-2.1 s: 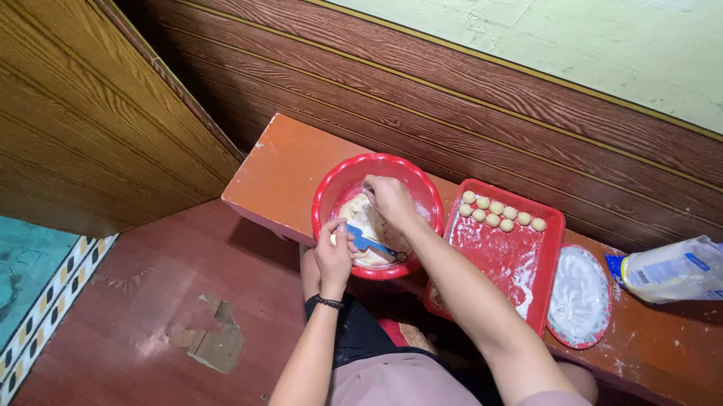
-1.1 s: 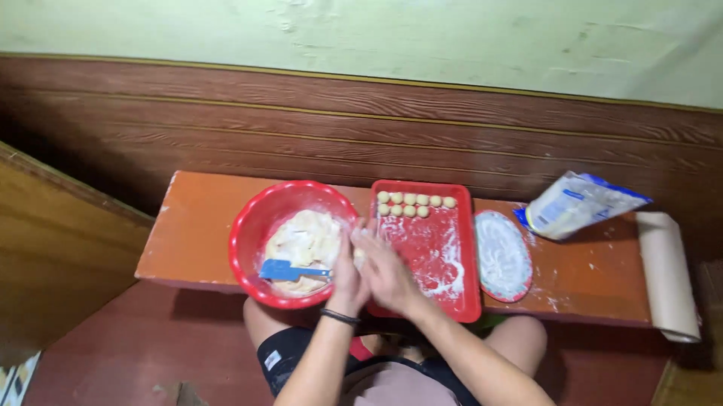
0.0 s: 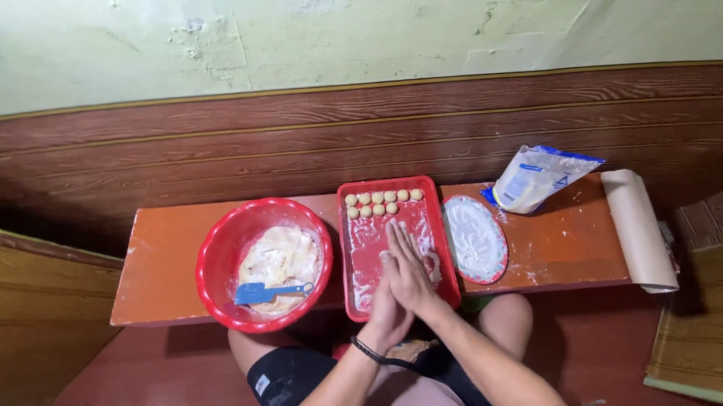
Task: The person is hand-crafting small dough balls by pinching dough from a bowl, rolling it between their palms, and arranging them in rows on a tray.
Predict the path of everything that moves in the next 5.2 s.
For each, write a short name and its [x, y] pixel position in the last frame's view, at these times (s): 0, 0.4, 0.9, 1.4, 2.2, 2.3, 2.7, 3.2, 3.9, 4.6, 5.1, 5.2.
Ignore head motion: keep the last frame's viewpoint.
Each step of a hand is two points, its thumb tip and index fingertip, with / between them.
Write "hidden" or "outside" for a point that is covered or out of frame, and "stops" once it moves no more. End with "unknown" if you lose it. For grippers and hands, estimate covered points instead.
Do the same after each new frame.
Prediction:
small dough ball: hidden hidden hidden hidden hidden hidden hidden hidden hidden [356, 232] [360, 288] [362, 287]
left hand: [385, 259]/[415, 248] [385, 263]/[412, 257] [400, 271]/[408, 251] [404, 284]/[380, 241] [387, 270]/[395, 248] [384, 265]/[404, 259] [355, 256]/[363, 290] [377, 266]/[393, 256] [349, 268]/[374, 259] [381, 328]/[386, 315] stops
right hand: [387, 251]/[389, 222] [384, 259]/[385, 226] [396, 262]/[390, 225] [370, 286]/[368, 247] [375, 291]/[370, 246] [384, 275]/[374, 235] [409, 257]/[411, 276] [371, 269]/[365, 237] [384, 295]/[379, 287] [368, 245]/[362, 242] [370, 294]/[358, 277] [371, 294]/[362, 281]

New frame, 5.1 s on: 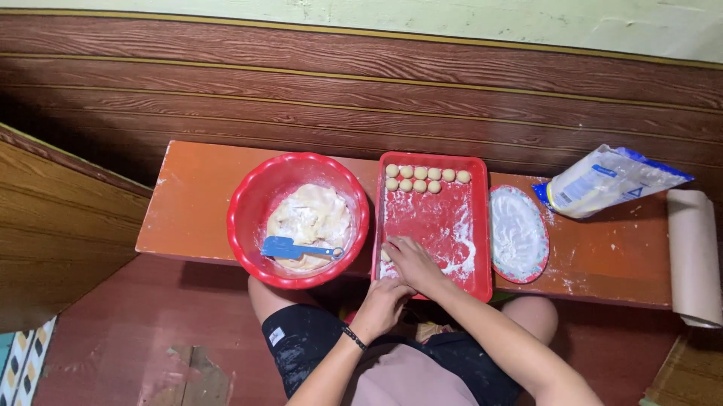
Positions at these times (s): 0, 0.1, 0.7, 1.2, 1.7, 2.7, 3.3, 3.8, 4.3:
small dough ball: [385, 256] [387, 255] [404, 256] [421, 256] hidden hidden hidden hidden hidden
left hand: [404, 302]/[413, 293] [404, 298]/[409, 290] [378, 264]/[382, 253] [412, 225]/[427, 240] [421, 223]/[435, 202] [432, 241]/[444, 234] [390, 219]/[426, 202] [401, 230]/[434, 221] [430, 249]/[452, 241]
right hand: [395, 263]/[385, 244] [396, 264]/[388, 249] [392, 268]/[396, 264] [432, 252]/[425, 246] [427, 222]/[424, 190] [450, 212]/[445, 188] [406, 251]/[405, 205] [406, 259]/[408, 209] [428, 239]/[431, 194]

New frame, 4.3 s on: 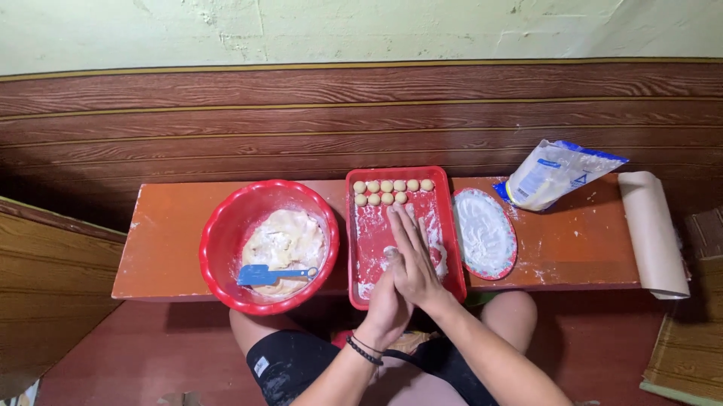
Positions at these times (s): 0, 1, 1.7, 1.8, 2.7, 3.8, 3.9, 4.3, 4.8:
left hand: [396, 261]/[418, 252] [392, 260]/[424, 259] [394, 260]/[414, 258] [392, 254]/[414, 249] [378, 247]/[409, 234] [371, 243]/[404, 229] [374, 249]/[416, 244] [389, 256]/[411, 250] [391, 261]/[414, 259]
right hand: [393, 252]/[389, 210] [393, 252]/[394, 208] [391, 253]/[394, 211] [379, 275]/[379, 220] [372, 291]/[366, 239] [370, 296]/[366, 244] [385, 265]/[384, 223] [392, 250]/[392, 214] [375, 264]/[377, 217]

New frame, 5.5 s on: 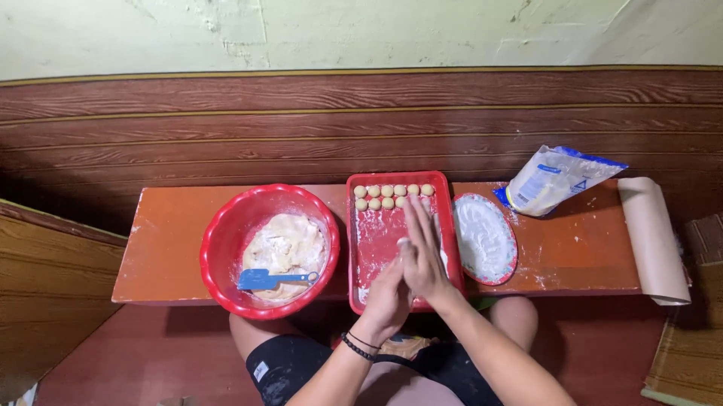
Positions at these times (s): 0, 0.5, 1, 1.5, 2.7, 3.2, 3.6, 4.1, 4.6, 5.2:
left hand: [404, 261]/[421, 250] [366, 247]/[390, 226] [385, 260]/[420, 253] [366, 240]/[409, 228] [377, 255]/[410, 244] [379, 258]/[415, 245] [384, 258]/[401, 231] [369, 247]/[401, 232] [371, 252]/[409, 236] [361, 241]/[398, 226]
right hand: [407, 240]/[404, 199] [378, 278]/[376, 230] [389, 261]/[393, 214] [370, 301]/[365, 247] [380, 289]/[371, 241] [382, 267]/[386, 218] [380, 283]/[381, 233] [369, 305]/[367, 252] [382, 272]/[385, 224] [374, 300]/[370, 249]

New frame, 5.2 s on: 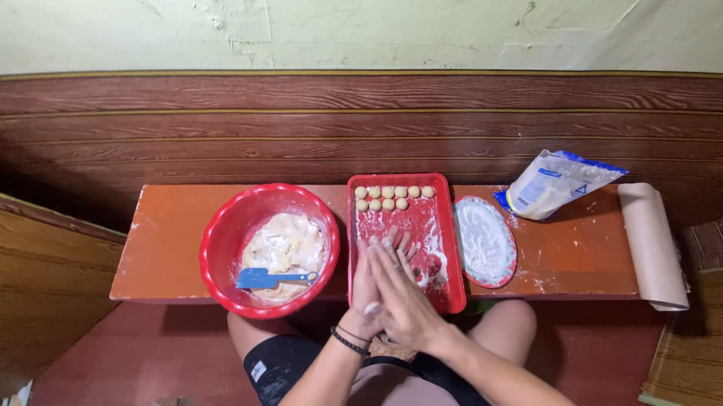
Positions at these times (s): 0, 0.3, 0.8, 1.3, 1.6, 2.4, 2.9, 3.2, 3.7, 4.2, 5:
left hand: [360, 242]/[396, 228] [362, 248]/[406, 231] [365, 250]/[405, 230] [389, 259]/[419, 260] [369, 246]/[417, 239] [410, 279]/[421, 263] [395, 252]/[416, 249] [392, 251]/[405, 250] [386, 237]/[416, 228] [388, 262]/[421, 247] [383, 257]/[408, 266]
right hand: [373, 302]/[369, 250] [365, 314]/[363, 254] [382, 287]/[379, 235] [397, 255]/[399, 210] [388, 280]/[392, 232] [383, 278]/[389, 230] [428, 244]/[410, 225] [414, 268]/[405, 249] [384, 247]/[379, 217] [363, 311]/[357, 265] [404, 287]/[395, 269]

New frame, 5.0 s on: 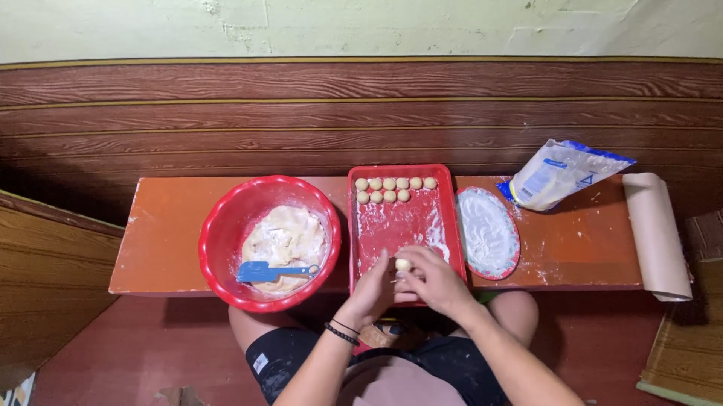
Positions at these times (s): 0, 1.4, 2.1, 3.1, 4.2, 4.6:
small dough ball: [402, 265] hidden [433, 237] hidden hidden hidden
left hand: [384, 246]/[409, 255] [355, 278]/[359, 272] [374, 279]/[378, 273] [372, 267]/[373, 259] [390, 245]/[418, 236] [406, 252]/[416, 240]
right hand: [405, 276]/[396, 257] [371, 272]/[366, 255] [438, 241]/[436, 221] [391, 278]/[379, 273] [396, 240]/[398, 208] [414, 222]/[406, 195]

